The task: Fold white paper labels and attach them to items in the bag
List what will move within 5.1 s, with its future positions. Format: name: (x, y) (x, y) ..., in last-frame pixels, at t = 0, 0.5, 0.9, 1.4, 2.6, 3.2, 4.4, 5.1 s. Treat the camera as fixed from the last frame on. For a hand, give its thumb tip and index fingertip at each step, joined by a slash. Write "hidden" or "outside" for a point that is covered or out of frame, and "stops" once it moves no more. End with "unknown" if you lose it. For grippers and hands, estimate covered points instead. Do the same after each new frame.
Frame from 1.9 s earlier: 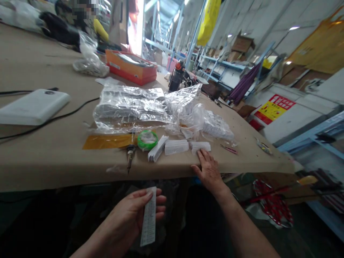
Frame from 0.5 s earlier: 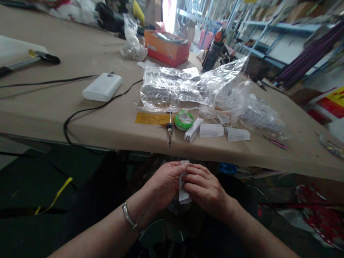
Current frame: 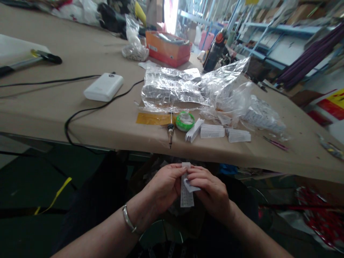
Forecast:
white paper label set: (186, 191) (185, 186) (185, 185) (182, 185) (182, 187) (182, 191) (180, 190) (174, 184)
white paper label: (190, 185) (206, 162) (201, 170) (182, 181) hidden hidden hidden hidden
left hand: (190, 169)/(196, 168) (186, 167)/(193, 165) (188, 168)/(194, 166) (187, 169)/(189, 167) (191, 175)/(194, 182) (194, 177)/(193, 189) (192, 179)/(194, 184) (185, 173)/(185, 180)
right hand: (196, 189)/(189, 188) (210, 162)/(208, 162) (205, 175)/(201, 174) (188, 191)/(180, 191) (188, 167)/(190, 171) (190, 174)/(188, 174) (187, 183)/(185, 164) (184, 169)/(184, 167)

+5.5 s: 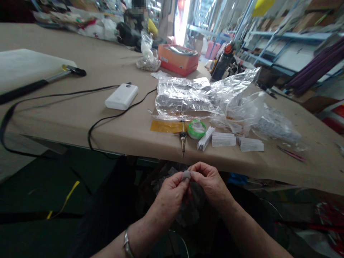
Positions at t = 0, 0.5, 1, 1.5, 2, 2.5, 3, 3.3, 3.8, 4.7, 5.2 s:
white paper label set: (187, 176) (182, 161) (183, 160) (183, 157) hidden hidden hidden hidden hidden hidden hidden
white paper label set: hidden hidden hidden hidden hidden hidden (209, 153) (204, 169) (200, 184) (200, 185) (201, 187)
left hand: (194, 177)/(194, 185) (184, 163)/(186, 165) (182, 160)/(184, 162) (181, 157)/(184, 160) (174, 167)/(177, 163) (177, 174)/(180, 176) (201, 171)/(203, 175) (211, 166)/(212, 166) (207, 173)/(207, 174) (208, 174)/(209, 173) (206, 176)/(207, 176)
right hand: (190, 173)/(191, 176) (185, 161)/(185, 163) (186, 158)/(186, 161) (187, 156)/(186, 160) (206, 141)/(202, 139) (210, 150)/(208, 145) (212, 164)/(207, 165) (215, 179)/(209, 170) (225, 157)/(220, 156) (218, 186)/(215, 171) (252, 164)/(246, 160)

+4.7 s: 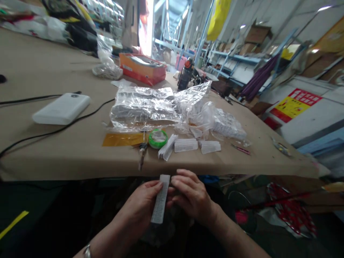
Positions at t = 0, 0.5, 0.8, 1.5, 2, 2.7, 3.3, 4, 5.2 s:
white paper label set: (161, 199) (163, 200) (164, 199) (158, 200) (159, 203) (162, 220) (158, 216) (151, 211) (142, 175)
white paper label: hidden (209, 158) (177, 189) (158, 200) hidden hidden hidden hidden hidden
left hand: (169, 185)/(171, 183) (168, 187)/(169, 187) (170, 186)/(172, 185) (164, 187)/(163, 188) (166, 186)/(169, 187) (172, 202)/(176, 210) (169, 198)/(171, 208) (160, 194)/(163, 200) (139, 175)/(144, 177)
right hand: (177, 196)/(173, 181) (211, 165)/(206, 162) (183, 194)/(177, 194) (164, 209)/(157, 210) (170, 195)/(172, 187) (171, 216)/(160, 198) (168, 201)/(165, 182) (161, 188)/(162, 189) (145, 173)/(145, 175)

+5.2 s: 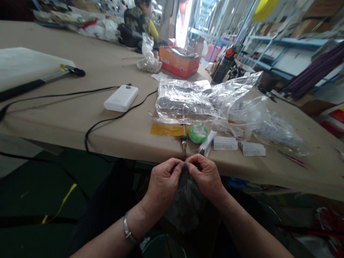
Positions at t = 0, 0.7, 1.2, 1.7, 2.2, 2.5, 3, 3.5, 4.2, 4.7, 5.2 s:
white paper label set: hidden hidden hidden (211, 181) (203, 192) (206, 192) (210, 194) (206, 193) (205, 199) (201, 194) (201, 194)
white paper label: hidden hidden hidden hidden (219, 150) (229, 160) (210, 191) hidden hidden hidden hidden
white paper label: hidden hidden hidden hidden hidden hidden hidden (257, 147) (211, 191) (202, 193) hidden
left hand: (183, 165)/(186, 168) (183, 166)/(186, 169) (179, 177)/(182, 172) (215, 171)/(216, 177) (211, 180)/(211, 181) (211, 180)/(213, 182) (221, 184)/(221, 183) (212, 181)/(211, 181) (216, 184)/(217, 184) (207, 183)/(209, 183) (207, 181)/(209, 182)
right hand: (187, 164)/(187, 166) (188, 168)/(186, 165) (209, 161)/(206, 153) (218, 196)/(212, 197) (219, 163)/(219, 150) (231, 168)/(225, 167) (214, 201)/(209, 201) (241, 166)/(252, 150) (213, 204)/(208, 205) (206, 204)/(200, 205) (206, 204)/(200, 205)

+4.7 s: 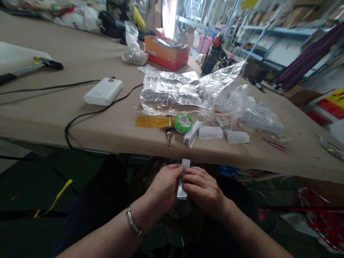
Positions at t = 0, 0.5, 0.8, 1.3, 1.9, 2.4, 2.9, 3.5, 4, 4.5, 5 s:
white paper label set: (183, 180) (183, 179) (182, 181) (182, 189) (182, 201) (175, 192) (170, 191) (167, 167) (167, 155) stops
left hand: (189, 169)/(190, 169) (189, 167)/(191, 168) (189, 168)/(191, 169) (193, 178)/(194, 184) (192, 191)/(196, 201) (187, 180)/(185, 189) (181, 177)/(182, 184) (174, 169)/(176, 177) (167, 155)/(169, 157) (167, 153)/(170, 156) (167, 156)/(170, 159)
right hand: (188, 188)/(183, 190) (188, 188)/(182, 190) (187, 193)/(184, 180) (185, 169)/(188, 174) (191, 193)/(184, 187) (184, 179)/(181, 164) (180, 177)/(176, 164) (171, 163)/(172, 166) (170, 154)/(170, 157) (172, 153)/(170, 156) (172, 159)/(171, 157)

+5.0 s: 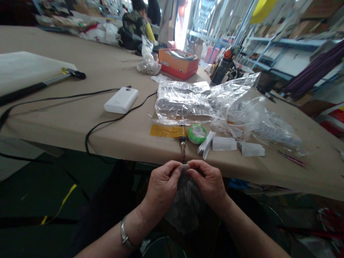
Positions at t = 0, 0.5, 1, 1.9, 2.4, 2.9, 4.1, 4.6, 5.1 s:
white paper label set: hidden (207, 152) (206, 183) (204, 196) (205, 198) (202, 199) (199, 200) (201, 210) (204, 220)
white paper label: hidden hidden hidden hidden hidden (252, 156) (199, 200) hidden hidden
left hand: (184, 169)/(186, 171) (180, 177)/(183, 176) (216, 174)/(215, 175) (208, 182)/(211, 179) (209, 185)/(213, 184) (208, 185)/(209, 185) (207, 185)/(209, 184) (213, 196)/(214, 202) (215, 209)/(218, 222)
right hand: (188, 172)/(186, 169) (208, 162)/(203, 155) (214, 195)/(206, 192) (212, 203)/(207, 205) (211, 210)/(204, 207) (247, 169)/(245, 159) (209, 215)/(206, 200) (206, 188)/(208, 192) (214, 213)/(206, 204)

